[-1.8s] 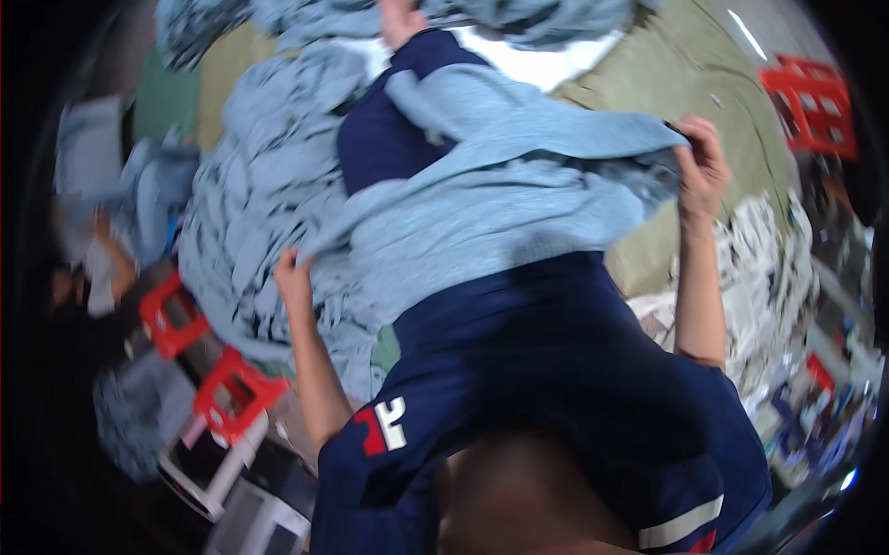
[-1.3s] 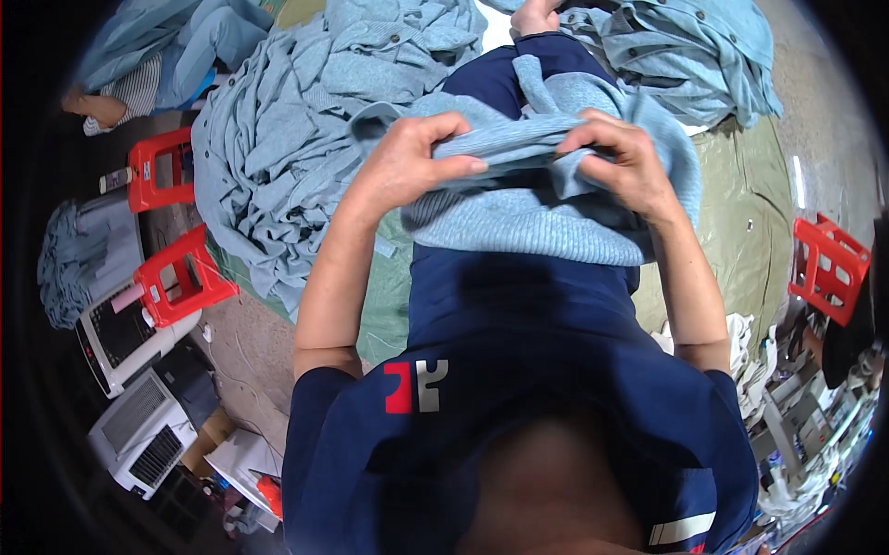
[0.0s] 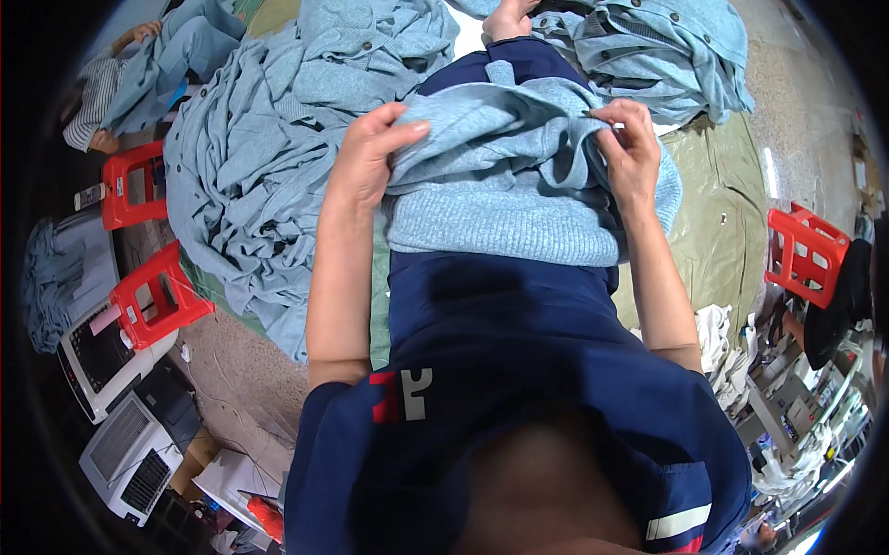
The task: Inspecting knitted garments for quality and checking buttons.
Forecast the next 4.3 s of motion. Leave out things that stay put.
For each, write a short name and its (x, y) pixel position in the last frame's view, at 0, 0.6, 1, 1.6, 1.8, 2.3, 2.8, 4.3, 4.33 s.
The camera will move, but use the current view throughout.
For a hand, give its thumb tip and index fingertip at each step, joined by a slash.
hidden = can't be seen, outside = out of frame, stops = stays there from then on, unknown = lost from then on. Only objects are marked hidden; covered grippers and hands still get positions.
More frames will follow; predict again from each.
light blue knitted cardigan: (507, 173) (525, 150) (510, 156) (519, 158) (517, 155) (505, 170) (506, 161) stops
left hand: (424, 123)/(424, 116) (474, 149)/(481, 144) (492, 224)/(483, 201) (477, 239)/(475, 232) (465, 220)/(468, 217) (385, 215)/(380, 211) (449, 184)/(454, 181) (419, 204)/(422, 191) (410, 209)/(412, 196)
right hand: (595, 130)/(594, 117) (519, 204)/(507, 188) (508, 232)/(510, 225) (505, 232)/(507, 221) (503, 222)/(511, 217) (585, 197)/(591, 182) (520, 238)/(515, 233) (591, 187)/(585, 169) (595, 188)/(590, 170)

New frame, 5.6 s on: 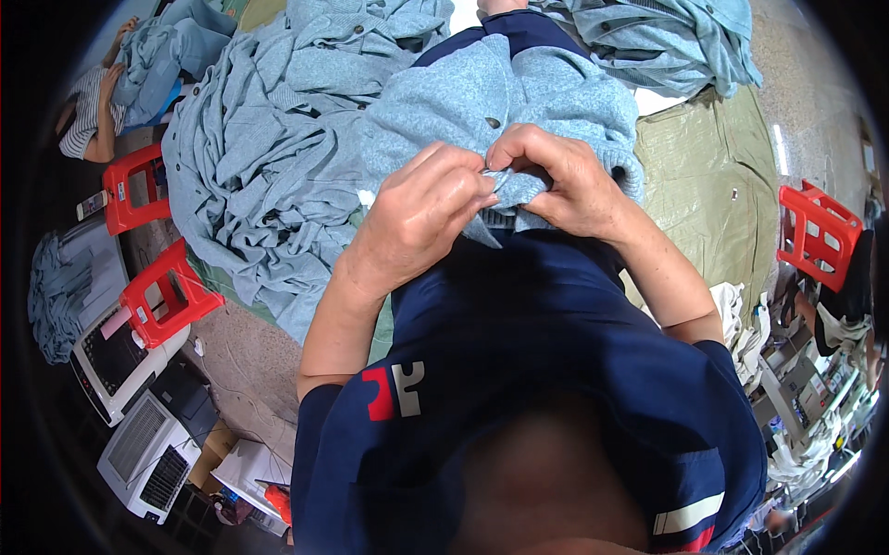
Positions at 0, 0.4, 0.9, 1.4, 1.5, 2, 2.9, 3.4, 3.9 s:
light blue knitted cardigan: (500, 122) (494, 121) (500, 135) (502, 127) (502, 123) (498, 124) (498, 122) (505, 119) (522, 126)
left hand: (488, 196)/(485, 180) (465, 168)/(470, 168) (427, 220)/(420, 206) (490, 166)/(487, 151) (501, 181)/(491, 159) (494, 218)/(486, 200) (469, 155)/(476, 152) (474, 178)/(472, 167) (471, 222)/(475, 203)
right hand: (518, 188)/(502, 159) (513, 181)/(509, 159) (619, 172)/(614, 145) (528, 204)/(523, 183) (527, 201)/(519, 182) (495, 210)/(501, 175) (515, 192)/(506, 170) (505, 192)/(494, 184) (487, 211)/(483, 186)

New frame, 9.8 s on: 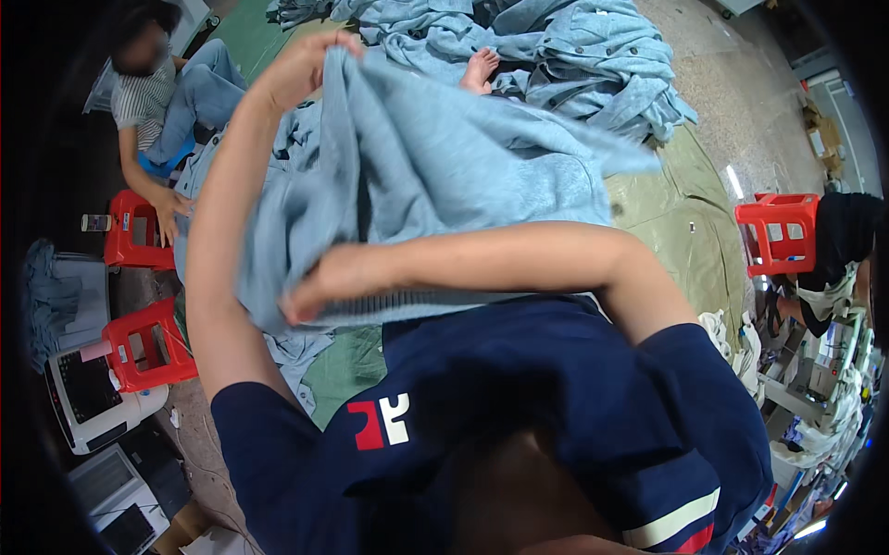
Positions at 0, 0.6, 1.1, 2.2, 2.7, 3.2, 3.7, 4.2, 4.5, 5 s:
light blue knitted cardigan: (431, 187) (462, 212) (463, 228) (469, 203) (480, 213) (403, 166) (440, 123) (469, 155) (471, 151) (482, 153)
left hand: (347, 51)/(362, 50) (314, 172)/(314, 162) (317, 214)/(313, 206) (386, 198)/(382, 200) (377, 228)/(373, 230) (203, 155)/(212, 136) (290, 118)/(298, 102) (447, 209)/(445, 199) (454, 227)/(442, 207) (452, 226)/(445, 200)
right hand: (295, 313)/(293, 312) (555, 200)/(555, 192) (534, 223)/(539, 212) (554, 115)/(548, 113) (583, 121)/(577, 118) (605, 68)/(593, 54) (689, 115)/(694, 89) (465, 221)/(463, 210) (465, 216)/(464, 206) (467, 225)/(455, 204)

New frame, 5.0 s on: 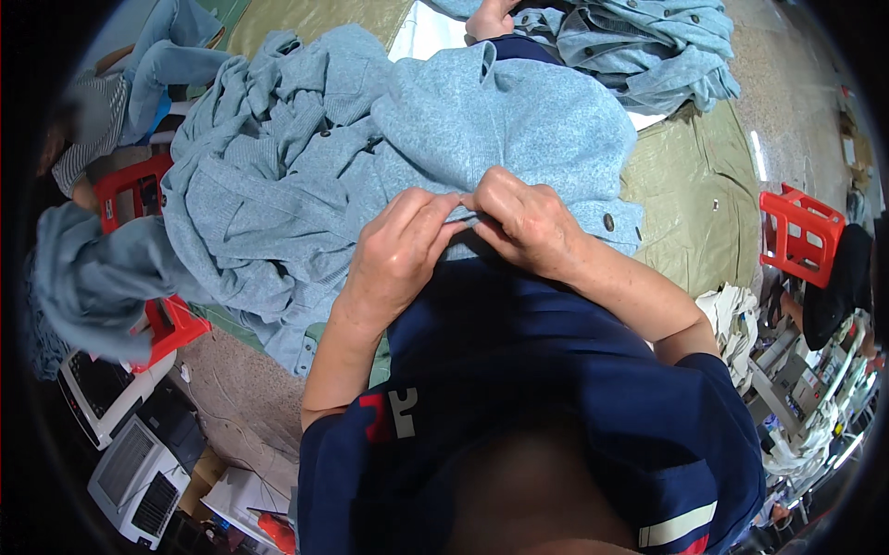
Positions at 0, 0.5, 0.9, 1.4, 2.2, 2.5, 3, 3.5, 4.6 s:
light blue knitted cardigan: (507, 139) (504, 143) (499, 153) (490, 157) (486, 149) (481, 148) (487, 147) (492, 162) (484, 151)
left hand: (464, 229)/(458, 202) (476, 206)/(458, 195) (434, 207)/(421, 201) (398, 231)/(390, 229) (485, 216)/(473, 190) (473, 230)/(457, 205) (460, 199)/(453, 194) (391, 215)/(389, 217) (464, 219)/(452, 208)
right hand: (482, 223)/(470, 203) (491, 196)/(494, 191) (526, 211)/(526, 195) (562, 201)/(552, 184) (497, 216)/(495, 204) (499, 213)/(489, 197) (510, 204)/(511, 189) (604, 194)/(587, 167) (493, 220)/(483, 208)

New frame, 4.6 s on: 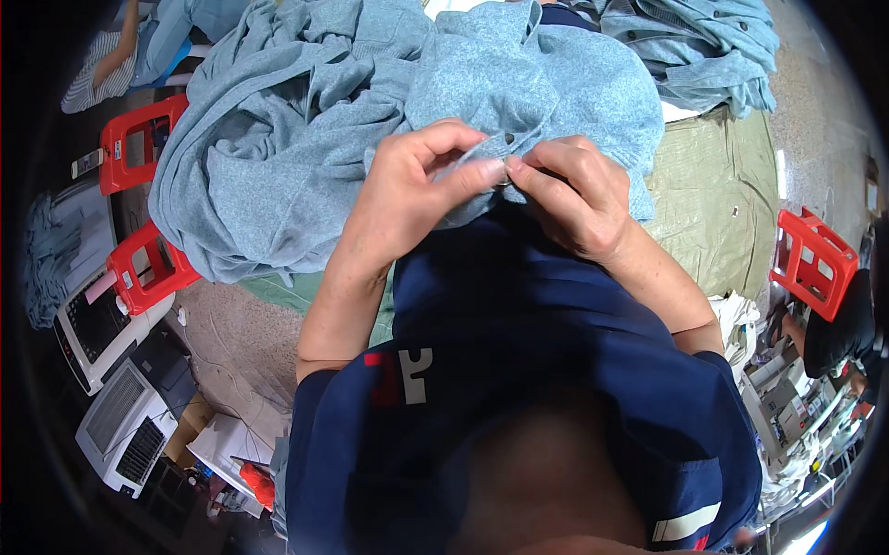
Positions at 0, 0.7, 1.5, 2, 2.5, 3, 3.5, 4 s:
light blue knitted cardigan: (528, 104) (541, 102) (534, 115) (540, 100) (540, 89) (532, 93) (537, 88) (540, 84)
left hand: (498, 170)/(485, 158) (480, 201)/(466, 185) (376, 174)/(369, 170) (497, 148)/(504, 134) (508, 130)/(517, 126) (505, 142)/(512, 140) (511, 153)/(505, 141) (507, 194)/(501, 167)
right hand: (527, 177)/(520, 161) (506, 196)/(502, 167) (610, 153)/(608, 134) (542, 202)/(537, 184) (549, 174)/(549, 155) (540, 201)/(529, 176) (538, 178)/(543, 162) (526, 187)/(531, 166)

